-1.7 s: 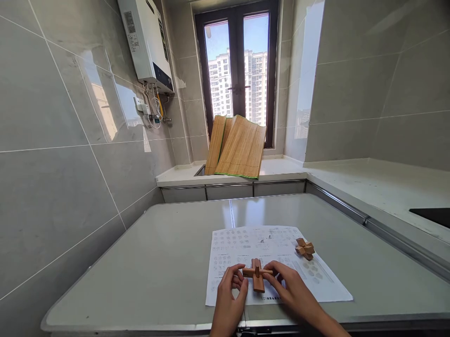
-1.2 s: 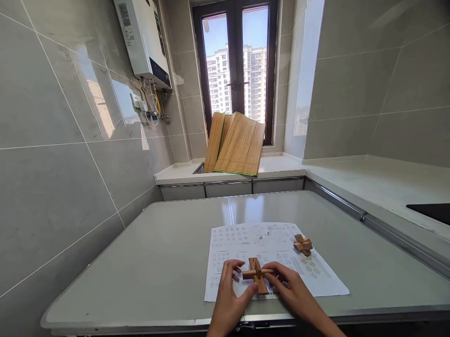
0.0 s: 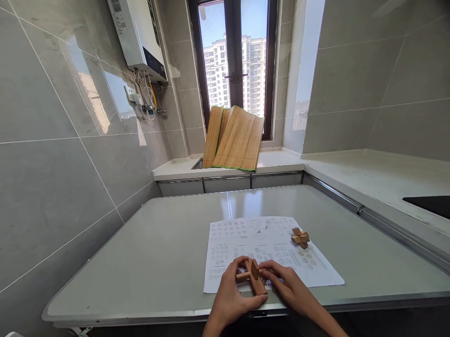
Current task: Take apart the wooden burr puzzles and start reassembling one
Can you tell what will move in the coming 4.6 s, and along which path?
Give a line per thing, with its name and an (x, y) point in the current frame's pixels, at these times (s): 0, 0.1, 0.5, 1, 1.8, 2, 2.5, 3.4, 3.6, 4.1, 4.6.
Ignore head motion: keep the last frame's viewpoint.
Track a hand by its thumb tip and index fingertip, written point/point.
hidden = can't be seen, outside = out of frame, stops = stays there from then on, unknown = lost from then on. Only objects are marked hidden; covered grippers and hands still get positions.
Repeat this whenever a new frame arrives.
flat notched wooden puzzle piece: (255, 279) (255, 279) (255, 276) (252, 273) (239, 260) (236, 254) (217, 233) stops
flat wooden puzzle piece with side notch: (247, 276) (248, 276) (247, 277) (243, 279) (258, 276) (260, 272) (253, 263) (255, 258) (255, 257) (260, 251) (266, 253)
flat slotted wooden puzzle piece: (255, 270) (254, 270) (253, 267) (251, 263) (253, 275) (254, 272) (257, 267) (258, 261) (259, 259) (264, 252) (270, 254)
left hand: (263, 300)/(251, 259) (263, 300)/(250, 258) (264, 299)/(251, 256) (259, 293)/(247, 255) (244, 269)/(229, 244) (242, 263)/(225, 240) (224, 239)/(211, 226) (236, 237)/(235, 235) (247, 240)/(246, 254) (253, 238)/(251, 251) (262, 240)/(262, 254)
right hand: (264, 271)/(258, 274) (264, 272)/(259, 273) (263, 273)/(260, 274) (262, 276)/(259, 278) (262, 274)/(260, 278) (264, 270)/(261, 271) (267, 262)/(263, 264) (268, 258)/(267, 262) (270, 256)/(268, 261) (278, 250)/(267, 248) (281, 250)/(267, 248)

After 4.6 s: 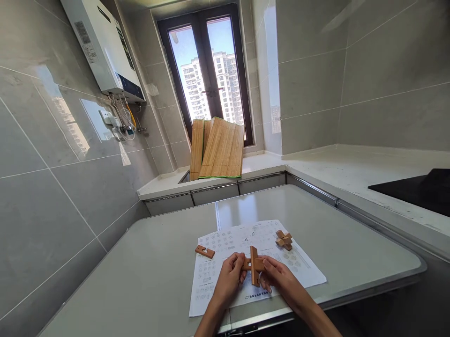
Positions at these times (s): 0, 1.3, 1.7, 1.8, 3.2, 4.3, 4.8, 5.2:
flat wooden puzzle piece with side notch: (250, 265) (255, 265) (254, 264) (254, 264) (233, 262) (242, 267) (243, 269) (245, 269)
flat slotted wooden puzzle piece: (254, 266) (264, 266) (264, 265) (263, 265) (251, 278) (246, 280) stops
left hand: (245, 252)/(247, 267) (246, 257)/(249, 266) (244, 256)/(248, 264) (245, 257)/(248, 264) (230, 256)/(232, 261) (233, 266)/(234, 270) (237, 271)/(240, 271) (248, 287)/(249, 277)
right hand: (263, 260)/(252, 259) (265, 260)/(262, 260) (267, 260)/(260, 256) (267, 260)/(260, 257) (250, 276)/(248, 274) (252, 277)/(244, 274) (253, 277)/(247, 276) (257, 272)/(252, 269)

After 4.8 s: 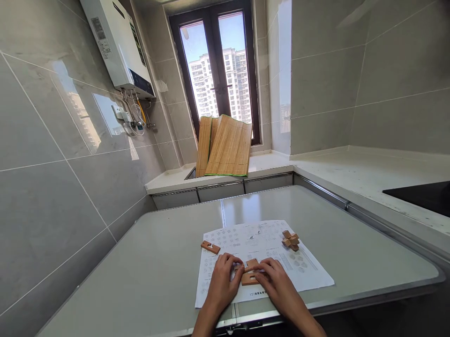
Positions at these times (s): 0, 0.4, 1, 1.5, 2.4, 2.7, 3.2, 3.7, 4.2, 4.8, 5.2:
flat wooden puzzle piece with side notch: (249, 265) (251, 265) (208, 255) (204, 249) (203, 253) stops
flat slotted wooden puzzle piece: (250, 278) (251, 276) (211, 263) (209, 262) (206, 259) stops
chunky wooden block burr puzzle: (290, 242) (290, 242) (290, 242) (290, 242) (290, 242) (290, 241) (291, 245) (264, 257) (247, 278) (245, 287) (247, 288)
left hand: (243, 266)/(245, 267) (253, 283)/(255, 273) (208, 265)/(212, 259) (218, 268)/(222, 261) (245, 278)/(247, 282) (243, 277)/(245, 281) (242, 278)/(245, 283) (244, 281)/(244, 279) (255, 297)/(245, 267) (254, 306)/(243, 271) (256, 306)/(247, 277)
right hand: (258, 273)/(252, 272) (263, 269)/(257, 265) (264, 268)/(259, 264) (264, 268)/(259, 266) (295, 245)/(301, 238) (293, 248)/(293, 237) (293, 246)/(295, 245) (272, 259)/(275, 254) (258, 275)/(258, 271) (251, 293)/(245, 294) (254, 296)/(253, 279)

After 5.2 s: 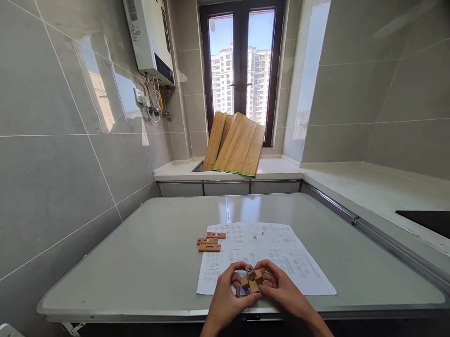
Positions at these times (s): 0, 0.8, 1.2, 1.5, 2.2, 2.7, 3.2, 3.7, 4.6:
chunky wooden block burr puzzle: (252, 279) (250, 277) (250, 279) (248, 265) (245, 267) (242, 268) (243, 268) (240, 273) (206, 259)
left hand: (259, 297)/(251, 270) (259, 291)/(250, 270) (259, 298)/(251, 279) (247, 281)/(239, 261) (241, 269)/(242, 271) (235, 270)/(234, 276) (245, 278)/(236, 258) (247, 279)/(248, 263) (198, 253)/(188, 250)
right hand: (257, 288)/(256, 272) (259, 280)/(255, 272) (259, 278)/(254, 269) (262, 268)/(260, 259) (258, 280)/(257, 268) (257, 268)/(260, 266) (253, 276)/(252, 271) (255, 272)/(252, 272) (254, 272)/(252, 275)

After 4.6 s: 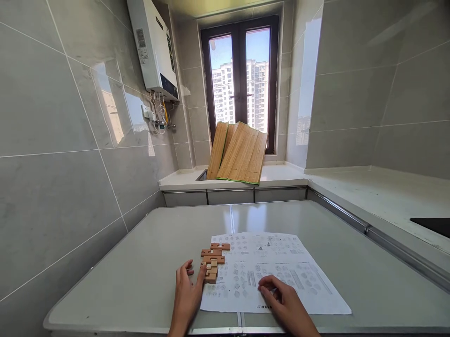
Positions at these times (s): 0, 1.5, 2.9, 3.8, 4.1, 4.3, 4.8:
flat notched wooden puzzle piece: (220, 246) (220, 246) (220, 246) (223, 246) (227, 244) (229, 243) (238, 245)
left hand: (202, 265)/(192, 261) (198, 270)/(197, 266) (197, 270)/(199, 266) (227, 258)/(222, 247) (230, 258)/(227, 248) (231, 257)/(231, 248) (245, 265)/(247, 249)

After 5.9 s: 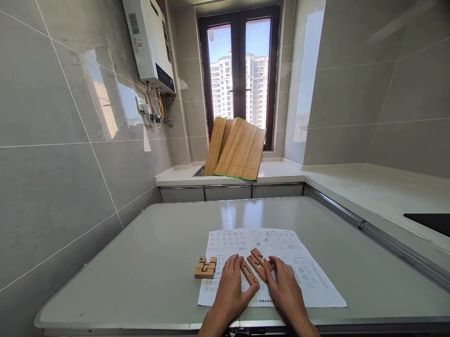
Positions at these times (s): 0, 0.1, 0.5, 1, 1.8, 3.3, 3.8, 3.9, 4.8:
left hand: (255, 286)/(246, 257) (254, 286)/(245, 258) (254, 285)/(244, 260) (241, 266)/(233, 252) (250, 283)/(237, 252) (253, 290)/(246, 256) (255, 289)/(248, 257) (253, 284)/(243, 254) (250, 289)/(244, 256)
right hand: (268, 266)/(267, 260) (267, 264)/(267, 260) (263, 274)/(264, 269) (263, 274)/(264, 273) (273, 264)/(264, 261) (272, 265)/(263, 265) (270, 268)/(262, 267) (272, 267)/(264, 266) (267, 270)/(260, 270)

